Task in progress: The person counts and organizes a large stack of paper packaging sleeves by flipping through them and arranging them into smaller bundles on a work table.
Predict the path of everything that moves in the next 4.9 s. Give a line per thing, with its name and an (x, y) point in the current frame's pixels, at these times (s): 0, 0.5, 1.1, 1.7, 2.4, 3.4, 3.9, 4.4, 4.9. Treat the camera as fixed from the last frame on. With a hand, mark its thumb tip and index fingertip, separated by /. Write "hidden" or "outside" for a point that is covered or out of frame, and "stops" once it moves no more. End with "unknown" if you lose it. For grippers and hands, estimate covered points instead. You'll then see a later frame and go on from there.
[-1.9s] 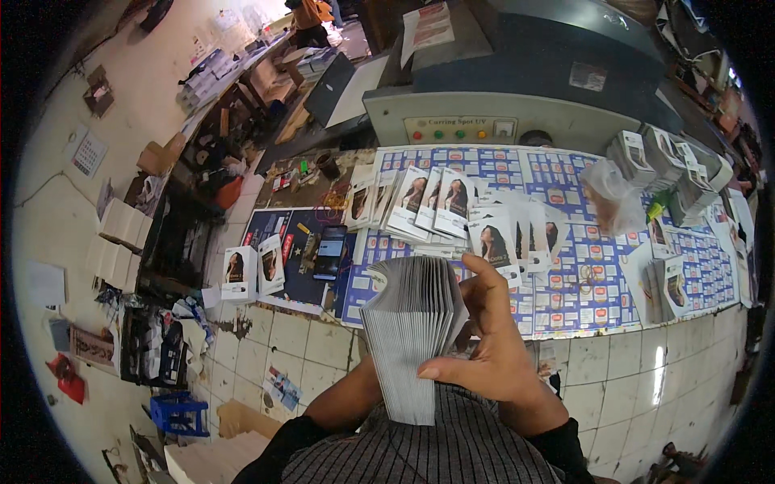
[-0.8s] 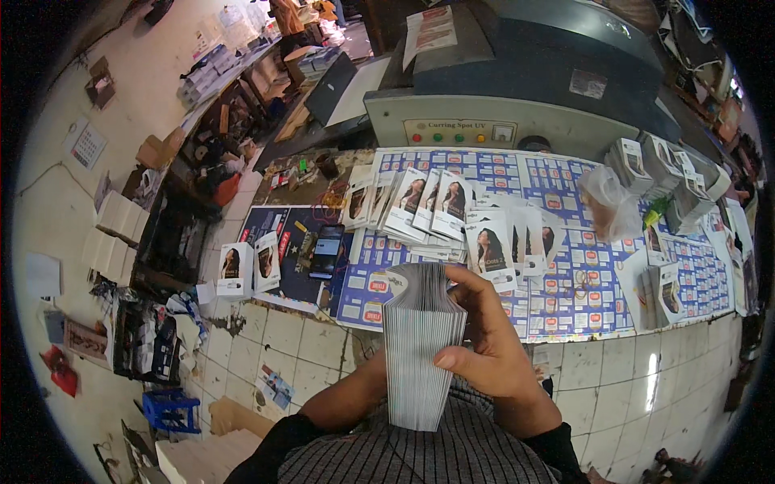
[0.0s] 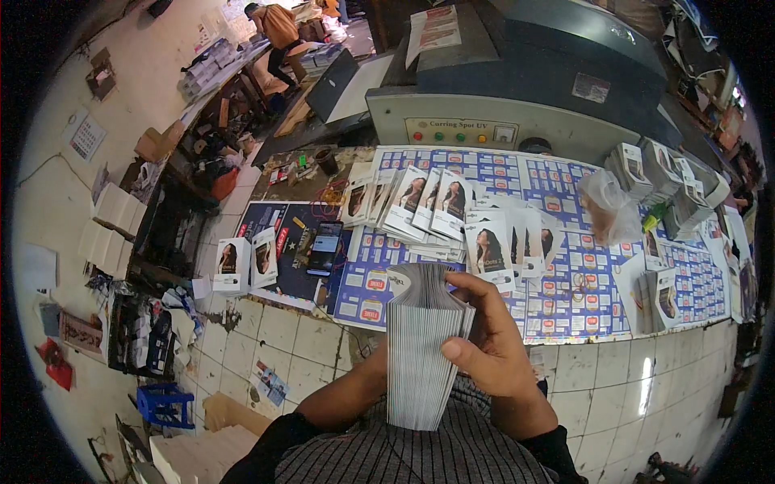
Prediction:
right hand: (437, 347)/(453, 273) (443, 336)/(452, 273) (444, 335)/(449, 276) (448, 329)/(459, 289) (428, 348)/(457, 313) (435, 337)/(460, 312) (457, 318)/(466, 290) (425, 349)/(456, 308) (430, 345)/(457, 309)

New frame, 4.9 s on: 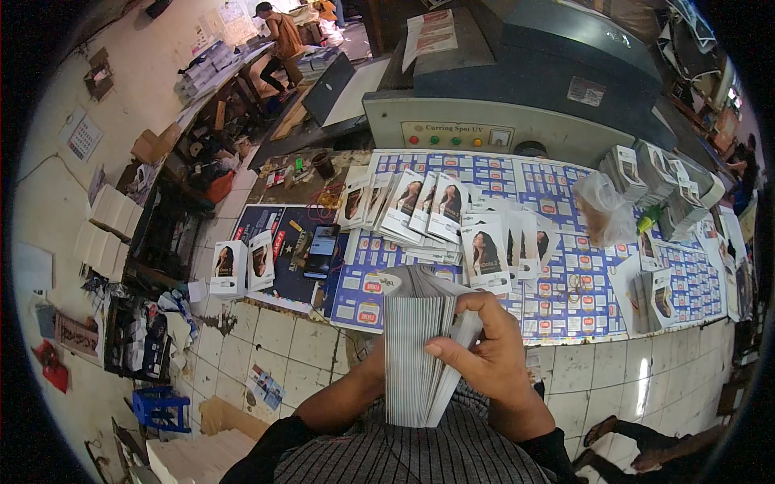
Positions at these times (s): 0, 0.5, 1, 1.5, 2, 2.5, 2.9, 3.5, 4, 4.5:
right hand: (428, 345)/(455, 308) (435, 338)/(455, 311) (436, 334)/(453, 301) (429, 346)/(450, 304) (422, 350)/(454, 306) (425, 346)/(454, 310) (430, 342)/(456, 309) (450, 334)/(456, 318) (416, 357)/(455, 321) (426, 347)/(459, 323)

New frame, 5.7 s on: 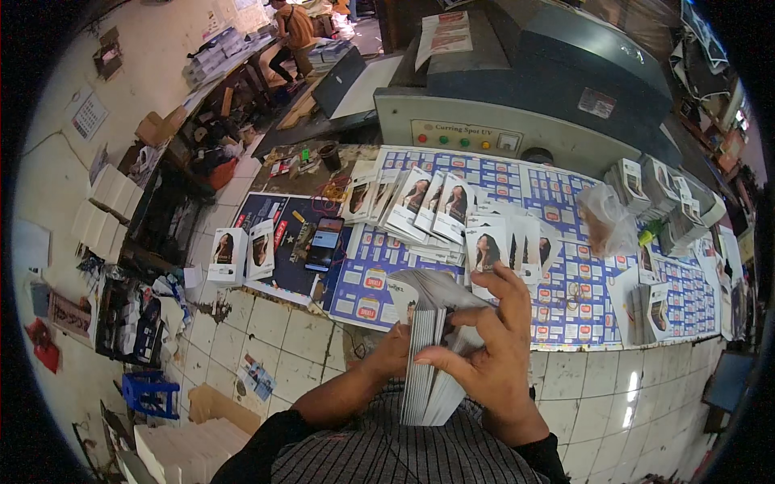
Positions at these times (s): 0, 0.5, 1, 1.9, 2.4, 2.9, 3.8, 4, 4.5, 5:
left hand: (441, 339)/(447, 308) (435, 332)/(449, 305) (444, 337)/(454, 308) (439, 328)/(451, 307) (443, 327)/(452, 303) (432, 330)/(444, 304) (430, 320)/(446, 301) (416, 310)/(443, 300) (409, 310)/(446, 296) (417, 310)/(448, 295)
right hand: (419, 358)/(459, 320) (421, 353)/(460, 318) (426, 348)/(463, 320) (428, 344)/(456, 320) (435, 340)/(453, 315) (418, 350)/(455, 316) (420, 356)/(454, 316) (419, 356)/(452, 317) (425, 346)/(456, 318) (428, 338)/(451, 313)

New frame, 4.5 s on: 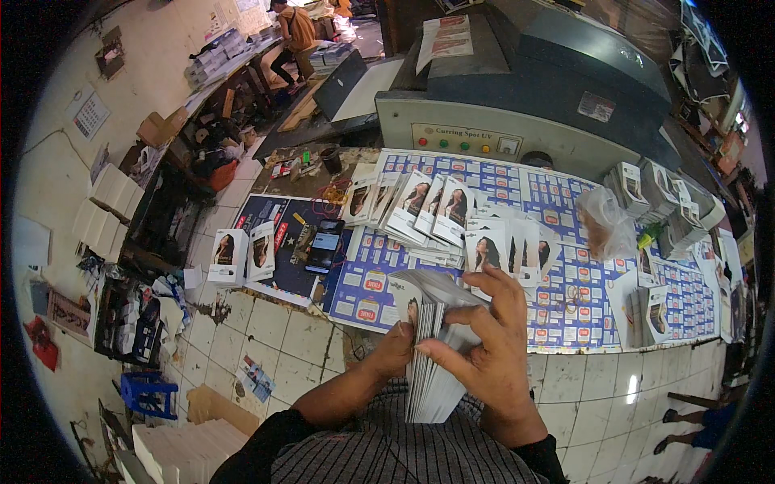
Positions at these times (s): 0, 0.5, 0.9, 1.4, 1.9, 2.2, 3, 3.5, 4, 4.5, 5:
thick stack of packaging sleeves: (436, 333) (433, 329) (452, 325) (452, 308) (487, 312) (481, 309) (458, 314) (473, 312) (474, 306) (502, 285) (539, 194)
thin bundle of packaging sleeves: hidden hidden (414, 319) (424, 319) (393, 304) stops
left hand: (409, 312)/(445, 298) (416, 311)/(448, 297) (411, 301)/(424, 292) (416, 299)/(424, 305) (397, 285)/(395, 282) (421, 292)/(410, 273) (444, 308)/(446, 288) (456, 327)/(443, 291) (463, 319)/(456, 290) (484, 298)/(475, 265) (355, 319)/(353, 308)
right hand: (424, 347)/(455, 319) (427, 339)/(450, 314) (440, 312)/(483, 258) (452, 322)/(468, 299) (491, 321)/(505, 297) (484, 323)/(506, 296) (477, 317)/(478, 305) (476, 333)/(499, 297) (481, 326)/(489, 307) (507, 298)/(512, 283) (554, 199)/(553, 199)

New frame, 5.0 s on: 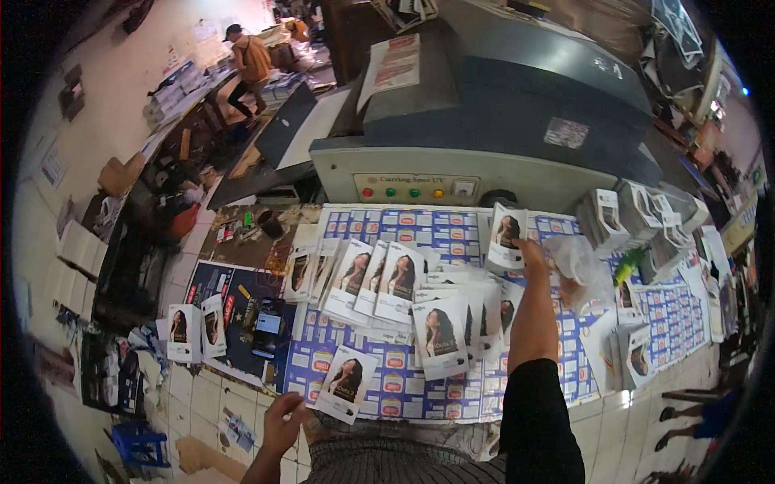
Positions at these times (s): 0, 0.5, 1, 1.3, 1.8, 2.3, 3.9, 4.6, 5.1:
thick stack of packaging sleeves: (506, 237) (523, 240) (472, 293) stops
thick stack of packaging sleeves: (463, 321) (463, 321) (459, 318) (459, 322) (453, 330) (461, 370) (450, 331) (455, 369) (415, 369)
left hand: (308, 402)/(305, 390) (332, 378)/(329, 363) (438, 341)/(416, 313) (439, 337)/(415, 309) (439, 340)/(422, 315) (450, 341)/(427, 328) (444, 320)/(446, 317) (424, 337)/(449, 331) (400, 384)/(393, 342)
right hand: (524, 239)/(524, 237) (527, 250)/(544, 246) (502, 302)/(519, 303) (495, 297)/(504, 303) (458, 326)/(464, 312) (470, 372)/(475, 351) (495, 361)/(484, 331) (476, 375)/(475, 350) (431, 387)/(457, 339)

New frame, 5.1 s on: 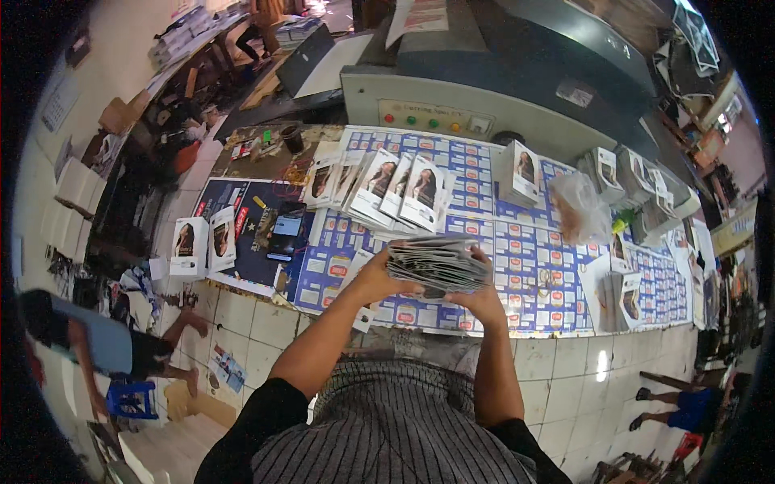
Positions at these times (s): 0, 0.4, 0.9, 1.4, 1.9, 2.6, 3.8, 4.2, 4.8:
thick stack of packaging sleeves: (437, 267) (432, 267) (436, 268) (455, 271) (446, 265) (438, 277) (429, 284) (431, 294) (429, 307)
left hand: (419, 286)/(412, 246) (412, 295)/(403, 241) (420, 299)/(402, 236) (438, 300)/(425, 246) (437, 285)/(413, 239) (422, 332)/(408, 250) (395, 256)/(408, 239) (393, 273)/(409, 249) (392, 291)/(407, 261)
right hand: (447, 293)/(471, 249) (455, 301)/(472, 243) (497, 275)/(475, 249) (501, 237)/(473, 227) (484, 257)/(458, 250) (430, 312)/(451, 269) (424, 317)/(433, 284) (421, 318)/(435, 288) (422, 322)/(434, 291)

